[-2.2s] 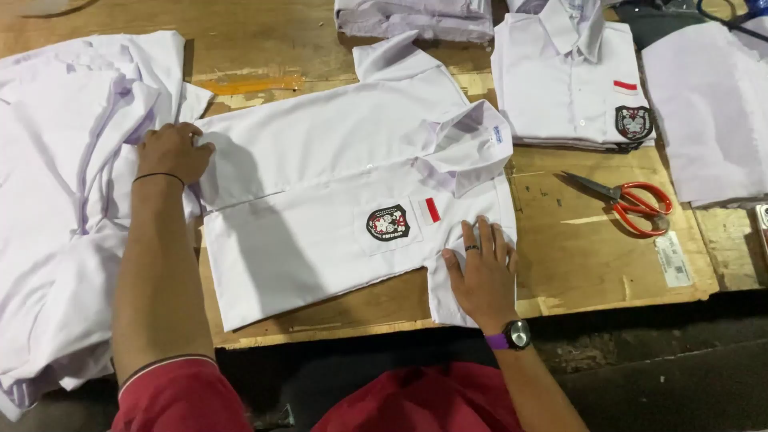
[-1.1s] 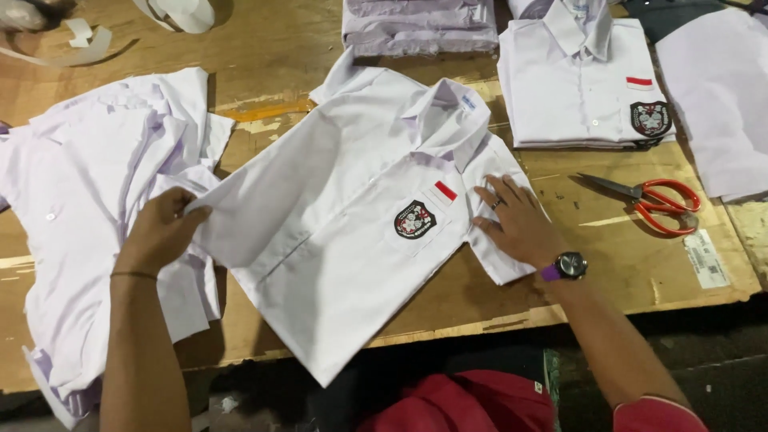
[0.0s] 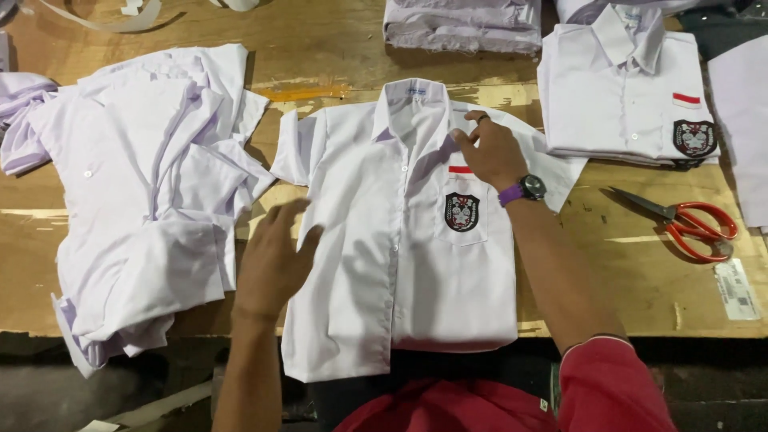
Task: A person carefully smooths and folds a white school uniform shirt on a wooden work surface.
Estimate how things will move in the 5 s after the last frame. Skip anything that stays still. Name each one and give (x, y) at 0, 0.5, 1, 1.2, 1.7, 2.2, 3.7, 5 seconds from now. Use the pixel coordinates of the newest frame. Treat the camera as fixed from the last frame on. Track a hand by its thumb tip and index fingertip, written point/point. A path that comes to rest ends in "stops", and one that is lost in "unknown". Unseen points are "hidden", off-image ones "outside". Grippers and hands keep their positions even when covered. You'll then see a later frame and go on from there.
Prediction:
left hand: (317, 229)/(306, 203) (392, 138)/(404, 110) (406, 129)/(401, 106) (408, 132)/(399, 126) (405, 130)/(402, 132) (405, 135)/(409, 127) (398, 139)/(398, 141) (406, 142)/(406, 131)
right hand: (455, 131)/(466, 119) (443, 130)/(433, 112) (423, 133)/(416, 124) (423, 138)/(418, 129) (425, 139)/(418, 129) (425, 139)/(421, 129) (417, 136)/(419, 130) (418, 133)/(418, 130)

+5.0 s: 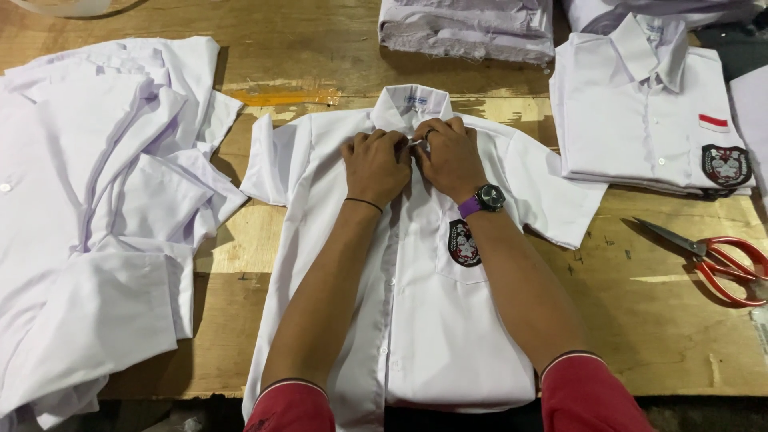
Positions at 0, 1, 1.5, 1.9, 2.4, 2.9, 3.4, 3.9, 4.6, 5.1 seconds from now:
left hand: (404, 156)/(404, 144) (397, 138)/(395, 135) (394, 135)/(396, 136) (394, 133)/(393, 138) (397, 131)/(398, 139) (404, 129)/(406, 119) (408, 156)/(405, 139) (408, 151)/(405, 145) (410, 155)/(408, 145) (404, 156)/(402, 151)

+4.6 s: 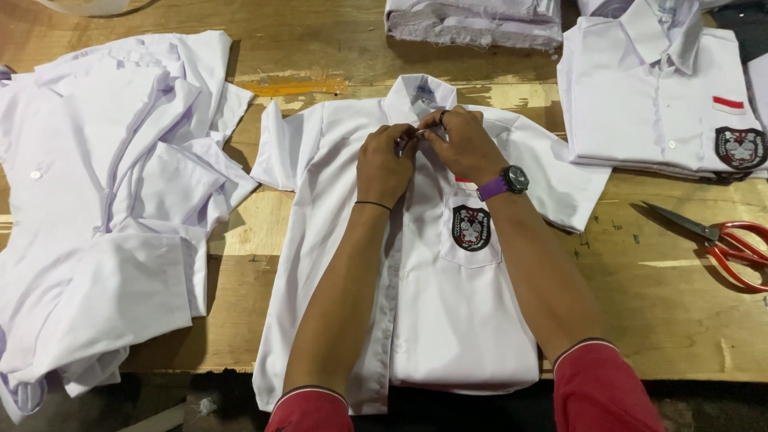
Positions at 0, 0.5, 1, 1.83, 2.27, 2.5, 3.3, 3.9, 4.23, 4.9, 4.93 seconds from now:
left hand: (414, 142)/(412, 132) (409, 143)/(407, 139) (411, 142)/(410, 139) (411, 143)/(407, 140) (412, 140)/(409, 139) (410, 142)/(407, 138) (411, 141)/(409, 135) (401, 143)/(412, 131) stops

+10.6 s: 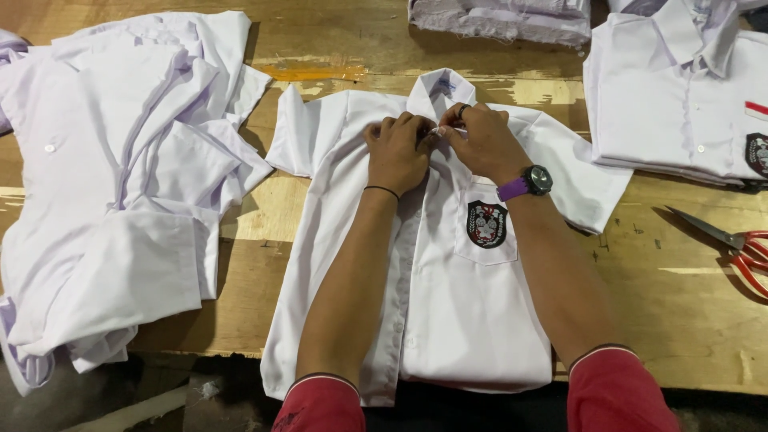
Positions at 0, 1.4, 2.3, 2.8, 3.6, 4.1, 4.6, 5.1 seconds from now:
right hand: (440, 129)/(444, 126) (447, 130)/(442, 130) (454, 128)/(442, 126) (444, 129)/(445, 132) (446, 133)/(443, 135) (450, 126)/(443, 128) (455, 126)/(451, 138) (464, 127)/(459, 136)

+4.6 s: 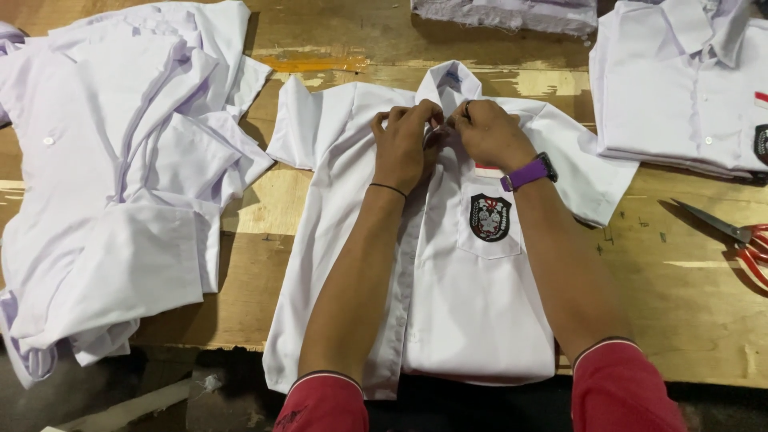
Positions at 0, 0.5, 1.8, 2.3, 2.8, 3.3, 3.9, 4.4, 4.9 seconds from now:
left hand: (440, 136)/(436, 123) (446, 130)/(446, 125) (411, 94)/(407, 84) (424, 117)/(438, 84) (431, 115)/(434, 112) (430, 115)/(434, 113) (429, 117)/(438, 110) (432, 112)/(439, 102) (399, 96)/(393, 69)
right hand: (457, 119)/(453, 131) (466, 120)/(461, 129) (451, 105)/(447, 109) (446, 108)/(444, 115) (449, 129)/(454, 120) (451, 130)/(460, 127) (467, 117)/(457, 112) (451, 116)/(462, 110) (443, 119)/(450, 100)

